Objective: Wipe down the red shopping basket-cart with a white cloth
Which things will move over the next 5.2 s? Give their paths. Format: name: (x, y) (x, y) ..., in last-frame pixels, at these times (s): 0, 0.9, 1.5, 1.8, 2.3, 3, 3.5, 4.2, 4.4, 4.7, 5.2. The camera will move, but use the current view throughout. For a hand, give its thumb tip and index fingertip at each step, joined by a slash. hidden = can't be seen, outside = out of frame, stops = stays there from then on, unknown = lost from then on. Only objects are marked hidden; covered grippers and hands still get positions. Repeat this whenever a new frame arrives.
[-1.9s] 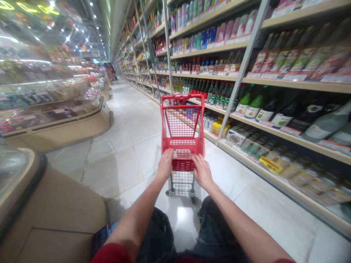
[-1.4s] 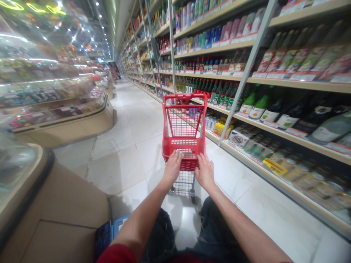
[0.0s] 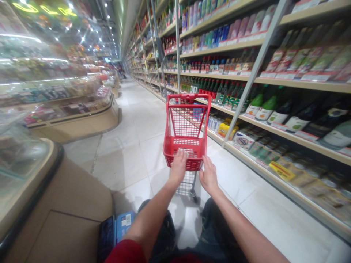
white cloth: (183, 153) (170, 152) (167, 152) (185, 157) (195, 156) (180, 153) (183, 155) (172, 165) (174, 167) (187, 163) (196, 162)
left hand: (184, 161)/(187, 153) (171, 160)/(175, 152) (169, 160)/(173, 153) (189, 167)/(193, 159) (199, 166)/(203, 158) (185, 162)/(188, 155) (187, 165)/(191, 157) (174, 176)/(180, 167) (174, 178)/(180, 169) (186, 174)/(192, 167) (198, 174)/(203, 169)
right hand: (203, 169)/(202, 156) (200, 170)/(199, 157) (199, 167)/(195, 163) (198, 168)/(195, 159) (206, 168)/(203, 159) (207, 169)/(205, 159) (199, 169)/(196, 159) (202, 182)/(197, 174) (201, 182)/(196, 174) (203, 182)/(198, 175) (208, 185)/(202, 179)

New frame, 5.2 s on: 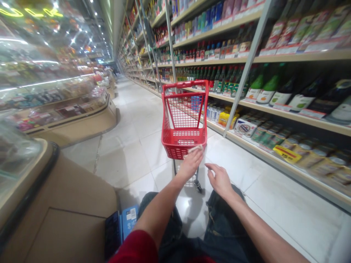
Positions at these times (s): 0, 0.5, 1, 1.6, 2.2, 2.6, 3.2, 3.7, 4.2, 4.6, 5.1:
red shopping basket-cart: (184, 128) (184, 128) (184, 128) (184, 130) (185, 131) (183, 131) (180, 137) (179, 136) (178, 135) stops
white cloth: (196, 149) (198, 151) (186, 141) (184, 143) (178, 148) (191, 152) (177, 144) (174, 138) (152, 133) (149, 132) (147, 131)
left hand: (199, 161)/(203, 155) (200, 163)/(205, 159) (189, 155)/(194, 148) (188, 153)/(191, 146) (177, 151)/(180, 147) (191, 157)/(194, 151) (178, 149)/(181, 142) (177, 142)/(179, 136) (153, 136)/(156, 129) (148, 137)/(153, 130) (144, 137)/(149, 128)
right hand: (210, 170)/(204, 165) (208, 170)/(202, 167) (204, 159)/(200, 151) (196, 154)/(194, 145) (199, 160)/(199, 143) (208, 150)/(209, 141) (201, 157)/(199, 149) (204, 159)/(203, 149) (200, 152)/(200, 143) (188, 149)/(187, 141) (192, 150)/(191, 142)

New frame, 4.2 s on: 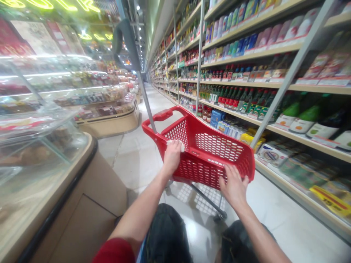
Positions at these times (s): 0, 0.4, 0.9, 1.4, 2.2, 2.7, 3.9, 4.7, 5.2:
white cloth: (178, 145) (176, 145) (174, 143) (179, 144) (177, 140) (194, 150) (220, 159) (245, 168) (212, 158)
left hand: (178, 149)/(182, 143) (175, 149)/(179, 143) (171, 148)/(175, 141) (179, 147)/(183, 142) (177, 145)/(181, 139) (196, 154)/(199, 148) (214, 160)/(218, 154) (246, 176)/(249, 170) (211, 163)/(215, 156)
right hand: (223, 175)/(224, 166) (211, 170)/(210, 160) (215, 171)/(215, 162) (220, 173)/(220, 164) (220, 175)/(220, 163) (221, 176)/(222, 165) (240, 177)/(241, 164) (256, 182)/(258, 168) (229, 174)/(232, 159)

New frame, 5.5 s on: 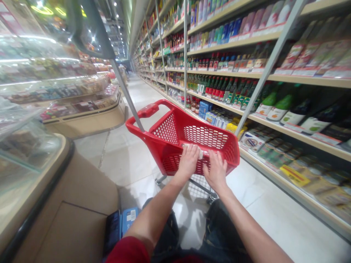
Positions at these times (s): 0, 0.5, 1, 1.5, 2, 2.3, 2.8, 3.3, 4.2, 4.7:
red shopping basket-cart: (188, 145) (186, 144) (188, 143) (189, 143) (190, 143) (192, 142) (197, 142) (198, 142) (197, 152) (199, 155)
white cloth: (196, 151) (180, 146) (178, 145) (161, 138) (166, 139) (167, 136) (179, 139) (185, 141) (172, 147) (174, 150)
left hand: (195, 157)/(199, 150) (179, 152)/(184, 144) (177, 150)/(181, 144) (158, 143)/(164, 136) (164, 144)/(169, 137) (164, 141)/(169, 133) (177, 145)/(182, 137) (183, 146)/(187, 139) (170, 152)/(173, 144) (171, 156)/(176, 147)
right hand: (206, 164)/(209, 150) (196, 161)/(196, 148) (193, 162)/(191, 151) (197, 165)/(194, 152) (203, 164)/(199, 151) (210, 162)/(207, 150) (215, 164)/(213, 152) (215, 163)/(212, 152) (215, 174)/(213, 159) (217, 177)/(214, 162)

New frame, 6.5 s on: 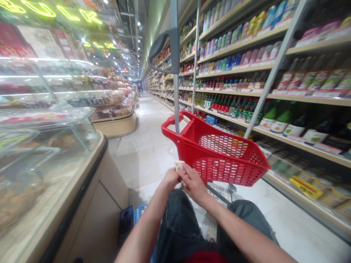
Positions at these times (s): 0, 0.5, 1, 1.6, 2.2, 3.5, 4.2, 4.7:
white cloth: (179, 169) (182, 171) (174, 156) (181, 152) (192, 153) (227, 160) (239, 173) (254, 179)
left hand: (188, 171)/(187, 169) (182, 167)/(182, 169) (172, 165)/(175, 168) (174, 169)/(174, 163) (183, 173)/(184, 165) (216, 177)/(218, 164) (232, 183)/(235, 170) (248, 189)/(250, 174)
right hand: (186, 184)/(177, 173) (185, 175)/(177, 168) (178, 162)/(172, 158) (184, 159)/(178, 154) (195, 161)/(189, 155) (232, 171)/(224, 162) (242, 181)/(234, 174) (261, 189)/(250, 179)

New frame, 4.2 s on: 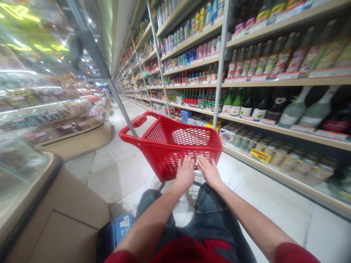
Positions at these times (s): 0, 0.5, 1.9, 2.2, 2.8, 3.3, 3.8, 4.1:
white cloth: (200, 161) (212, 162) (189, 150) (188, 161) (179, 159) (172, 159) (164, 158) (151, 151)
left hand: (191, 172)/(194, 160) (204, 173)/(205, 160) (182, 166)/(182, 154) (179, 168)/(179, 155) (168, 167)/(167, 155) (162, 168)/(161, 156) (152, 169)/(151, 156) (148, 169)/(147, 155)
right hand: (202, 167)/(196, 163) (217, 170)/(209, 164) (194, 159)/(187, 153) (191, 167)/(185, 163) (183, 165)/(176, 161) (175, 165)/(169, 162) (166, 163)/(161, 160) (154, 157)/(148, 153)

